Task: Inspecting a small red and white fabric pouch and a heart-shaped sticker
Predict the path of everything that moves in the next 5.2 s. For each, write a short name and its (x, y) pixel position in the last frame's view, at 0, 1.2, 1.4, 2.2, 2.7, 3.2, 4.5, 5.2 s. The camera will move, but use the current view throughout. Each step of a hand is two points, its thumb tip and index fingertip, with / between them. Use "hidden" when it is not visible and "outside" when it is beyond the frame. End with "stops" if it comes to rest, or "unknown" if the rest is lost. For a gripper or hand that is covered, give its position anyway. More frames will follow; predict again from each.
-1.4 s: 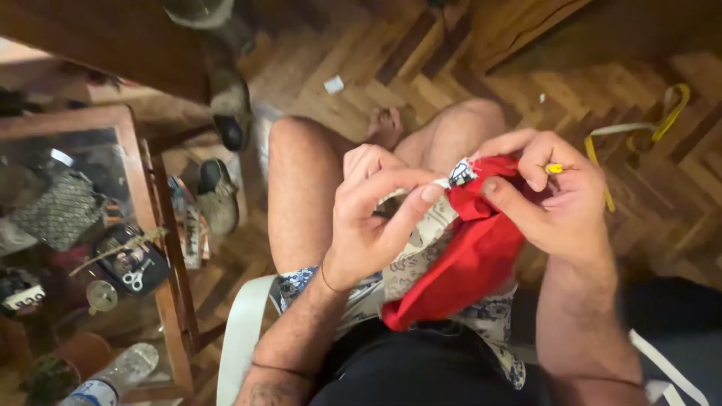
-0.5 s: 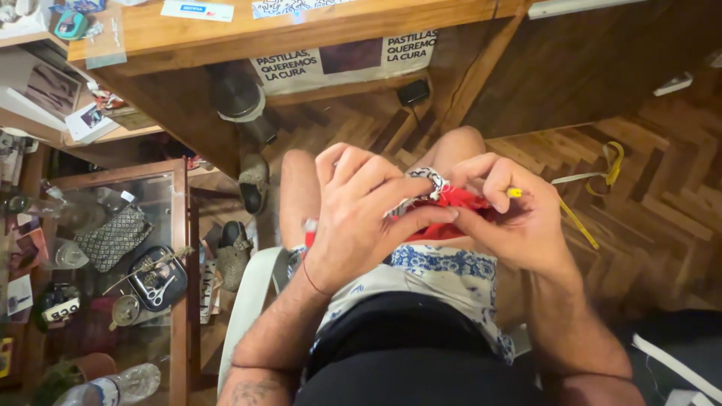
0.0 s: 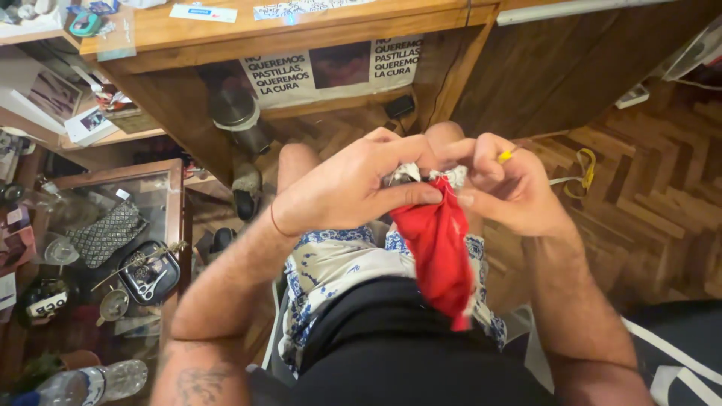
red and white patterned fabric pouch: (435, 237) (436, 239) (411, 239) (422, 239) (416, 232) (426, 248) stops
yellow-handled seam ripper: (505, 157) (606, 333) (592, 389) (591, 340) (565, 278) (532, 234) (469, 262) (469, 260)
left hand: (437, 194)/(433, 183) (433, 327)/(411, 298) (394, 350)/(387, 371) (449, 316)/(386, 310) (438, 298)/(389, 275) (443, 295)/(390, 239) (429, 266)/(380, 225) (428, 265)/(383, 225)
right hand: (457, 192)/(500, 181) (488, 296)/(569, 314) (538, 339)/(563, 353) (480, 312)/(546, 328) (475, 296)/(537, 297) (463, 262)/(519, 263) (466, 259)/(468, 249) (465, 261)/(468, 248)

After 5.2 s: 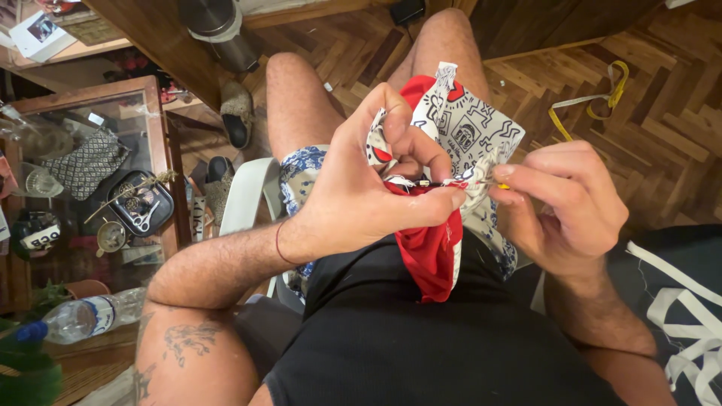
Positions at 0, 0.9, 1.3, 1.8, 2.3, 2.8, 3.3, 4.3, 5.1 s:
red and white patterned fabric pouch: (453, 175) (441, 181) (444, 212) (450, 183) (451, 183) (455, 185) (461, 183) (457, 182) (453, 177)
yellow-handled seam ripper: (502, 186) (485, 182) (527, 190) (538, 154) (535, 160) (527, 152) (514, 191) (497, 187) (483, 182)
left hand: (456, 192)/(401, 142) (471, 193)/(407, 148) (464, 187)/(414, 152) (467, 196)/(406, 150) (482, 194)/(407, 162) (473, 197)/(399, 165) (472, 193)/(398, 165) (475, 191)/(405, 161) (474, 193)/(411, 166)
right hand: (497, 187)/(502, 171) (481, 188)/(484, 170) (514, 188)/(522, 177) (486, 171)/(505, 188) (483, 173)/(504, 192) (483, 172)/(499, 188) (515, 198)/(518, 182) (501, 193)/(498, 178) (497, 191)/(490, 175)

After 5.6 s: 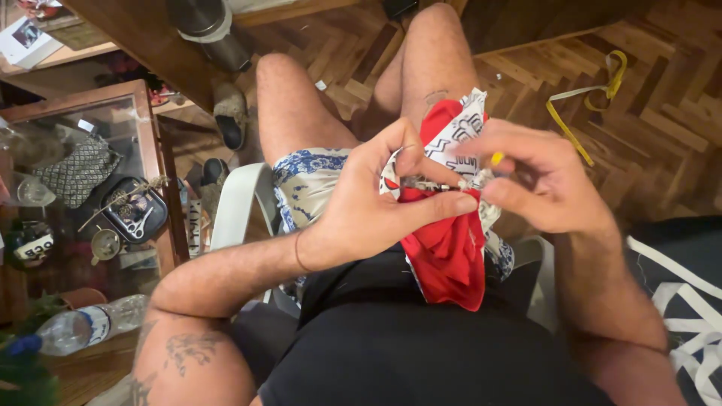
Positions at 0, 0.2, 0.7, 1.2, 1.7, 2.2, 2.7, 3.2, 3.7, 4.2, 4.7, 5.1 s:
red and white patterned fabric pouch: (451, 220) (450, 206) (454, 185) (462, 204) (466, 198) (476, 201) (474, 186) (464, 183) (470, 215) (468, 189) (478, 205) (483, 209)
yellow-handled seam ripper: (496, 159) (523, 159) (528, 171) (527, 156) (564, 176) (523, 200) (523, 204) (503, 197) (527, 179) (523, 164) (561, 177) (533, 213)
left hand: (469, 201)/(401, 174) (459, 195)/(407, 180) (450, 194)/(411, 237) (460, 174)/(407, 210) (457, 181)/(427, 230) (446, 205)/(427, 244) (449, 238)/(431, 254) (461, 236)/(437, 252) (454, 243)/(421, 250) (464, 207)/(430, 237) (475, 198)/(430, 242) (474, 205)/(433, 245)
right hand: (484, 185)/(459, 149) (484, 173)/(480, 173) (481, 187)/(477, 181) (490, 173)/(476, 176) (565, 180)/(552, 158) (528, 205)/(521, 183) (526, 210)/(516, 187) (505, 203)/(500, 185) (492, 194)/(490, 192) (499, 180)/(490, 188) (570, 188)/(555, 158) (539, 221)/(543, 205)

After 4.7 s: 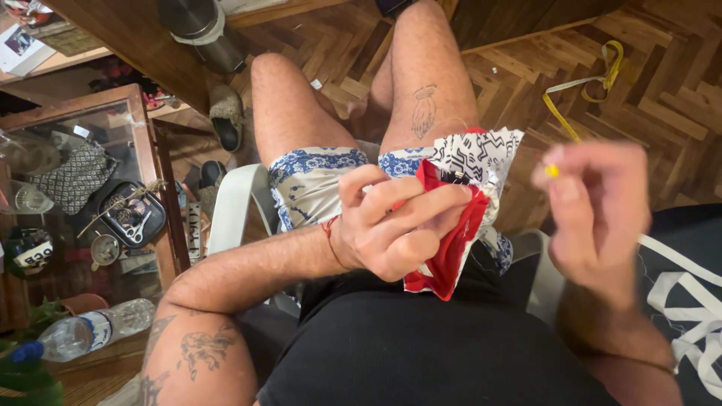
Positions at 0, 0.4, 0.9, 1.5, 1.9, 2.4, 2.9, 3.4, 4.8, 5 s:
red and white patterned fabric pouch: (467, 203) (472, 207) (470, 207) (470, 210) (464, 185) (456, 189) (447, 187) (456, 200) (469, 185) (470, 185)
yellow-handled seam ripper: (552, 171) (524, 209) (521, 208) (527, 213) (517, 209) (517, 162) (512, 172) (503, 157) (529, 222) (529, 222)
left hand: (464, 195)/(420, 241) (463, 203)/(424, 244) (464, 200)/(421, 248) (465, 207)/(423, 248) (461, 224)/(430, 248) (439, 270)/(421, 254) (427, 247)/(419, 250) (444, 223)/(423, 236) (440, 241)/(436, 252) (441, 238)/(437, 253)
right hand: (560, 182)/(545, 152) (531, 216)/(534, 201) (527, 215)/(530, 199) (531, 216)/(536, 203) (514, 216)/(515, 197) (504, 201)/(490, 155) (488, 189)/(479, 184) (504, 177)/(491, 161) (524, 218)/(530, 201) (524, 218)/(530, 202)

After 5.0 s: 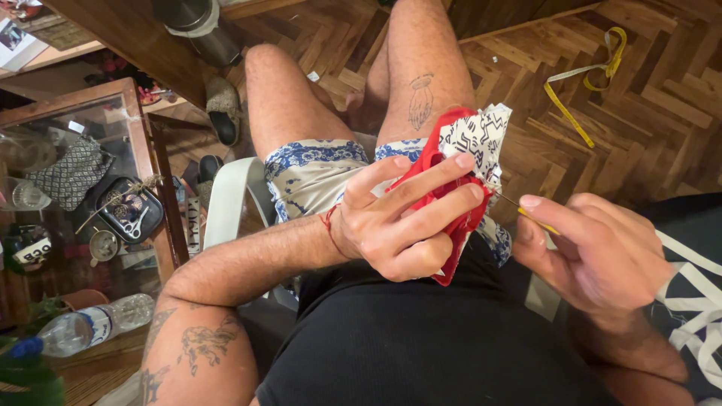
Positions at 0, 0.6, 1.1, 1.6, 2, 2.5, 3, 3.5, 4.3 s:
yellow-handled seam ripper: (529, 215) (517, 204) (510, 203) (529, 228) (523, 231) (507, 211) (500, 197) (499, 200) (512, 122)
left hand: (439, 232)/(435, 247) (432, 230)/(434, 245) (432, 229)/(428, 244) (429, 228)/(427, 248) (436, 232)/(431, 251) (439, 224)/(430, 248) (420, 194)/(422, 223) (431, 210)/(424, 239) (444, 226)/(425, 240)
right hand: (525, 211)/(531, 194) (510, 209)/(516, 189) (513, 216)/(519, 194) (518, 230)/(534, 211) (516, 228)/(527, 213) (507, 220)/(513, 197) (498, 204)/(507, 184) (494, 203)/(507, 188) (488, 181)/(488, 167)

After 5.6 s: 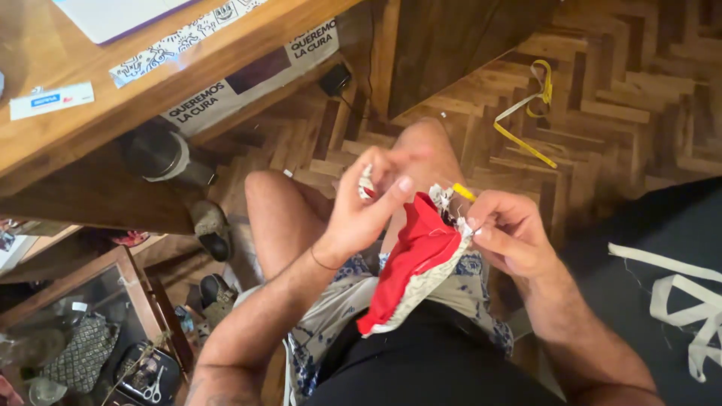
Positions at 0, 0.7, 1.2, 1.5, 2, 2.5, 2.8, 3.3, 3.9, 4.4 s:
red and white patterned fabric pouch: (420, 254) (406, 186) (395, 172) (321, 137) (294, 65) (371, 158) (403, 213) (412, 231) (408, 240) (412, 219)
yellow-handled seam ripper: (463, 192) (467, 104) (367, 36) outside outside outside hidden hidden hidden hidden
left hand: (408, 176)/(384, 185) (366, 148)/(319, 159) (359, 157)/(310, 163) (327, 134)/(280, 144) (295, 73)/(242, 82) (368, 149)/(300, 154) (369, 156)/(323, 169) (421, 183)/(349, 179) (432, 177)/(368, 160) (401, 167)/(344, 158)
right hand: (476, 235)/(475, 228) (480, 153)/(475, 149) (385, 56)/(377, 61) outside outside (415, 129)/(416, 100) (414, 165)/(425, 152) (423, 168)/(435, 157) (428, 180)/(426, 172) (417, 157)/(419, 160)

